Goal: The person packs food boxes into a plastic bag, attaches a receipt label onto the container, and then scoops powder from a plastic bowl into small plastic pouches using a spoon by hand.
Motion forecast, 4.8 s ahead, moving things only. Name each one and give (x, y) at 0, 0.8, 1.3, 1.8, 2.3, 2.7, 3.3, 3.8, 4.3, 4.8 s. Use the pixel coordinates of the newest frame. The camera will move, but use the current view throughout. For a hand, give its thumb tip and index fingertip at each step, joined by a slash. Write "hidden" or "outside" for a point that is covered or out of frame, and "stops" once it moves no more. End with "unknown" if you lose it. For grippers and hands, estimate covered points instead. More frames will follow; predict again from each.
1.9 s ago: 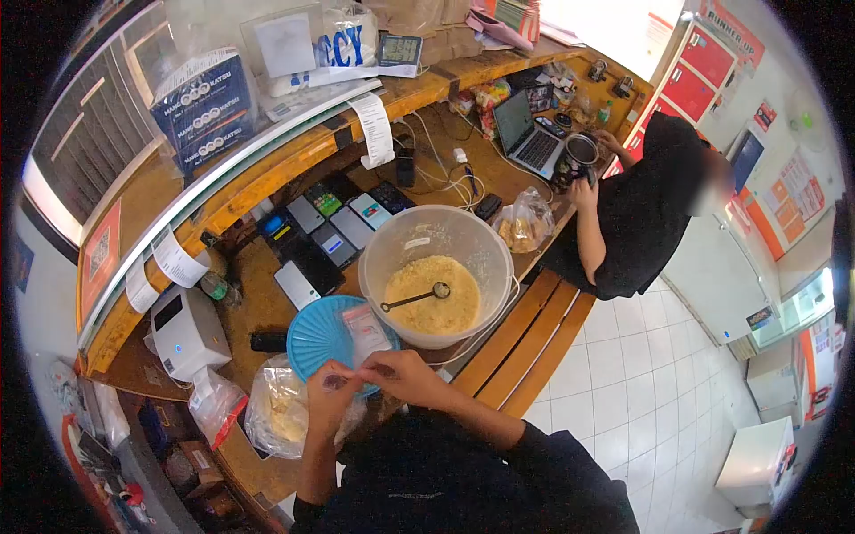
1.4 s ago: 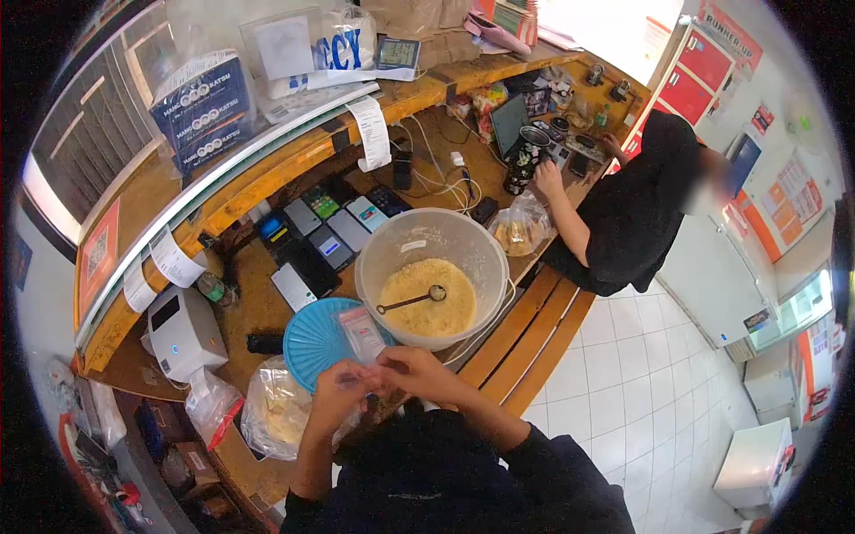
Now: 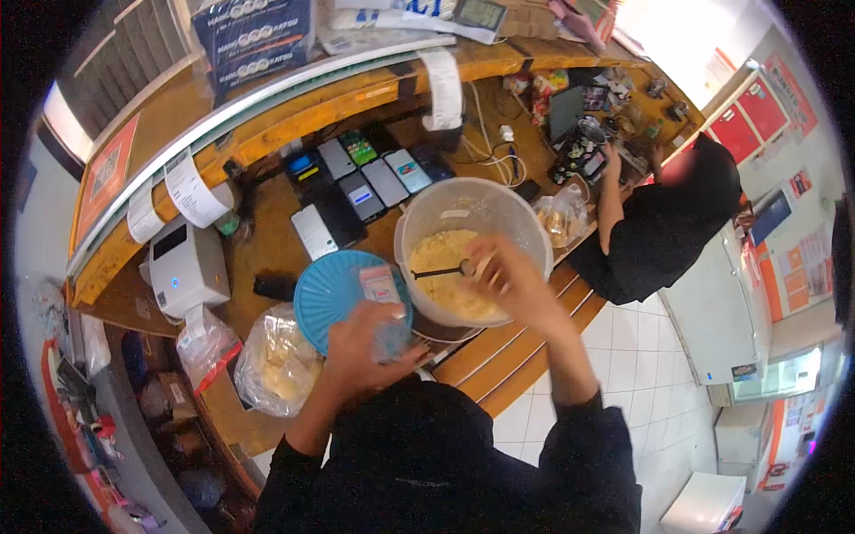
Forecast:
black long-handled spoon: (442, 271) (448, 263) (481, 256) (551, 234) (561, 224) (542, 239) (466, 274) stops
small clear plastic pouch: (391, 340) (347, 320) (365, 299) (456, 246) (501, 240) (489, 237) (475, 233) (484, 248) (487, 262) (491, 313)
left hand: (415, 351)/(399, 305) (371, 333)/(341, 277) (389, 317)/(358, 252) (479, 263)/(464, 203) (516, 256)/(503, 220) (511, 250)/(494, 216) (476, 228)/(457, 204) (467, 247)/(460, 242) (479, 250)/(476, 248) (484, 306)/(479, 291)
right hand: (471, 285)/(471, 248) (460, 276)/(446, 267) (487, 245)/(488, 253) (587, 221)/(581, 227) (581, 215)/(589, 208) (550, 245)/(561, 239) (492, 249)/(498, 244) (496, 268)/(517, 242) (505, 262)/(503, 257) (505, 312)/(510, 306)

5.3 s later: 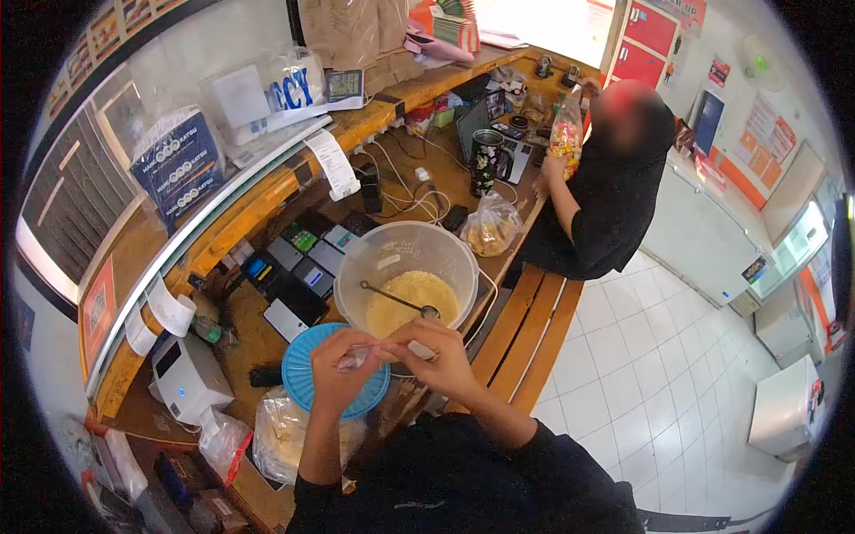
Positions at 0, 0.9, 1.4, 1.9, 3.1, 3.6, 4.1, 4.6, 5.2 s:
small clear plastic pouch: hidden (262, 512) (286, 521) (303, 530) (481, 508) outside outside outside outside
left hand: (377, 351)/(371, 342) (240, 507)/(242, 503) (269, 514)/(273, 499) (290, 525)/(291, 514) (459, 506)/(458, 501) outside outside outside outside
right hand: (393, 348)/(391, 341) (343, 447)/(331, 447) (299, 503)/(290, 497) (300, 521)/(298, 515) unknown

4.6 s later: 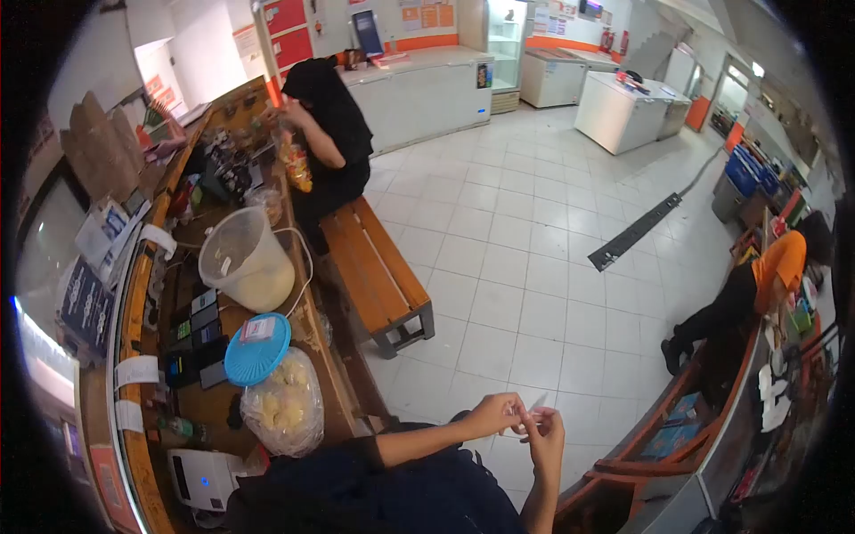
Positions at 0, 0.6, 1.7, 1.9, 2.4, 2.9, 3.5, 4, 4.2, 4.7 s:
black long-handled spoon: (237, 274) (237, 274) (237, 274) (237, 274) (248, 279) (242, 261) (249, 265) (232, 213) (240, 207) (237, 196)
small clear plastic pouch: (532, 418) (512, 446) (293, 275) (276, 276) (244, 309) (238, 316) (237, 327) (208, 279) (207, 255) (220, 242)
left hand: (524, 416)/(520, 416) (527, 432)/(523, 440) (304, 272)/(280, 262) (289, 269)/(266, 265) (246, 299)/(236, 313) (234, 306)/(233, 319) (235, 317)/(229, 331) (216, 274)/(198, 279) (219, 248)/(196, 248) (230, 235)/(211, 236)
right hand: (526, 414)/(532, 414) (525, 432)/(522, 439) (292, 275)/(284, 253) (258, 247)/(250, 240) (246, 284)/(243, 283) (247, 257)/(245, 266) (245, 262)/(245, 263) (228, 198)/(231, 199) (239, 190)/(241, 193) (236, 176)/(240, 175)

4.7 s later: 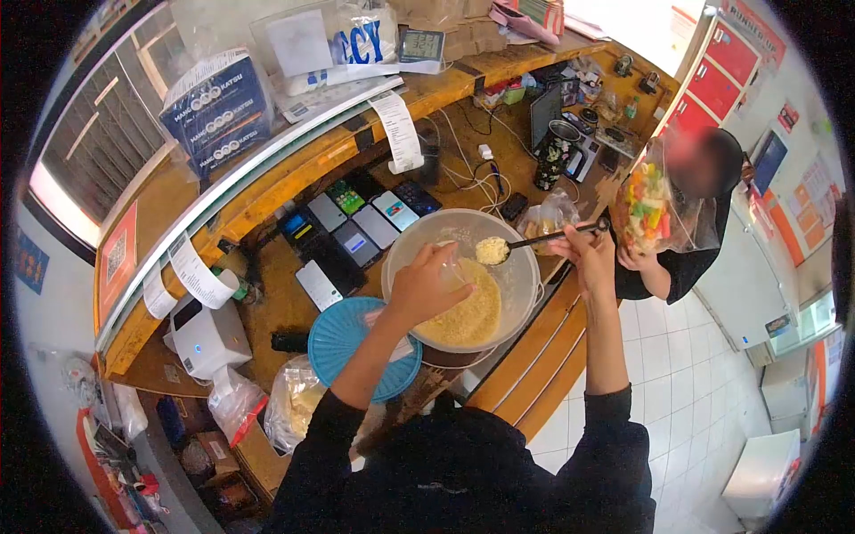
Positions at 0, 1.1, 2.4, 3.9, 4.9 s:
black long-handled spoon: (541, 239) (490, 273) (459, 309) stops
small clear plastic pouch: (452, 274) (447, 255) (465, 281) hidden hidden
left hand: (471, 288)/(454, 244) (467, 268)/(447, 241) (451, 280)/(448, 265) (313, 473)/(307, 464) (312, 459)/(314, 452)
right hand: (570, 226)/(574, 226) (491, 272)/(508, 249) (477, 288)/(500, 249) (325, 476)/(324, 473) (319, 469)/(324, 462)

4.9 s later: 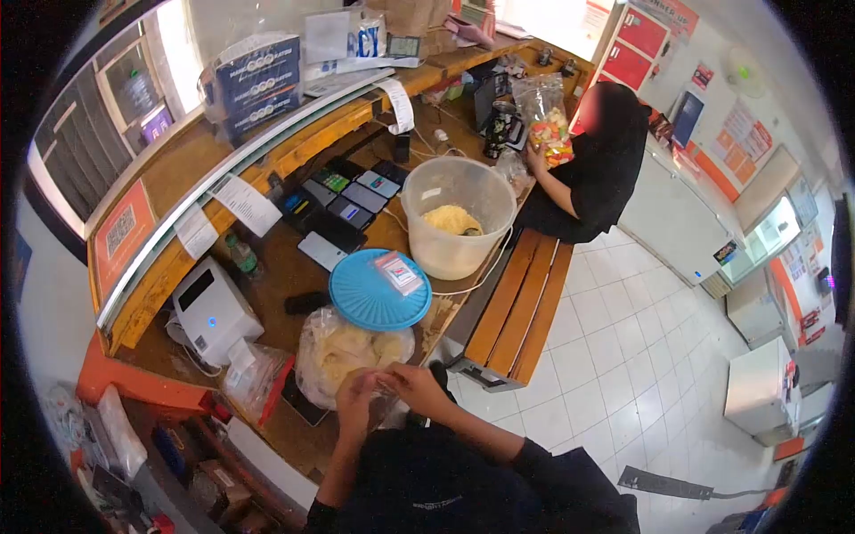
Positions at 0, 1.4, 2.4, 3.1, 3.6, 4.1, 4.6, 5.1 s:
black long-handled spoon: (466, 232) (466, 232) (466, 232) (466, 232) (466, 232) (466, 232) (427, 242) (435, 217)
small clear plastic pouch: (381, 391) (425, 409) (458, 272) (484, 222) (494, 223) (378, 245) (396, 266) (391, 264)
left hand: (369, 380)/(368, 372) (425, 398)/(425, 402) (460, 270)/(457, 270) (484, 224)/(477, 223) (496, 238)/(487, 232) (409, 247)/(368, 229) (418, 275)/(388, 251) (407, 263)/(384, 253)
right hand: (382, 381)/(383, 376) (436, 399)/(431, 398) (467, 279)/(469, 274) (489, 223)/(493, 217) (502, 197)/(507, 187) (434, 224)/(429, 219) (434, 241)/(428, 240) (434, 217)/(427, 208)

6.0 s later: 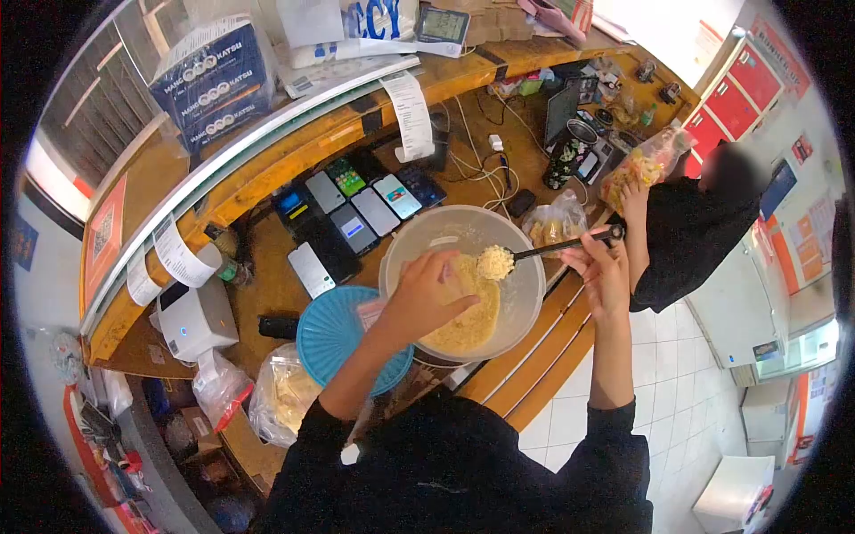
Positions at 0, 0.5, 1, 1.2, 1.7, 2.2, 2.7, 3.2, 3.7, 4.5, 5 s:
black long-handled spoon: (550, 248) (548, 265) (568, 263) (510, 279) (467, 325) (467, 325) (467, 325) hidden hidden hidden hidden
small clear plastic pouch: (452, 278) (497, 274) (476, 261) (454, 251) (468, 268) (474, 280) (471, 297) (308, 378) hidden hidden hidden
pack of pouches with red-and-white label: (373, 315) (373, 315) (373, 315) (373, 315) (373, 315) (373, 315) (373, 315) (373, 315) (373, 315) (354, 338) (222, 435)
left hand: (474, 301)/(458, 254) (512, 293)/(501, 250) (494, 273)/(474, 239) (474, 256)/(451, 228) (452, 254)/(445, 237) (459, 265)/(460, 263) (470, 289)/(469, 276) (305, 389)/(296, 381) (242, 437)/(239, 429) (255, 426)/(238, 411) (252, 440)/(217, 411)
right hand: (588, 235)/(592, 229) (554, 259)/(565, 251) (569, 262)/(583, 254) (515, 276)/(526, 265) (496, 281)/(498, 279) (497, 276)/(494, 273) (483, 288)/(483, 284) (313, 367)/(315, 365) (301, 417)/(287, 409) (350, 340)/(362, 315) (244, 428)/(238, 413)

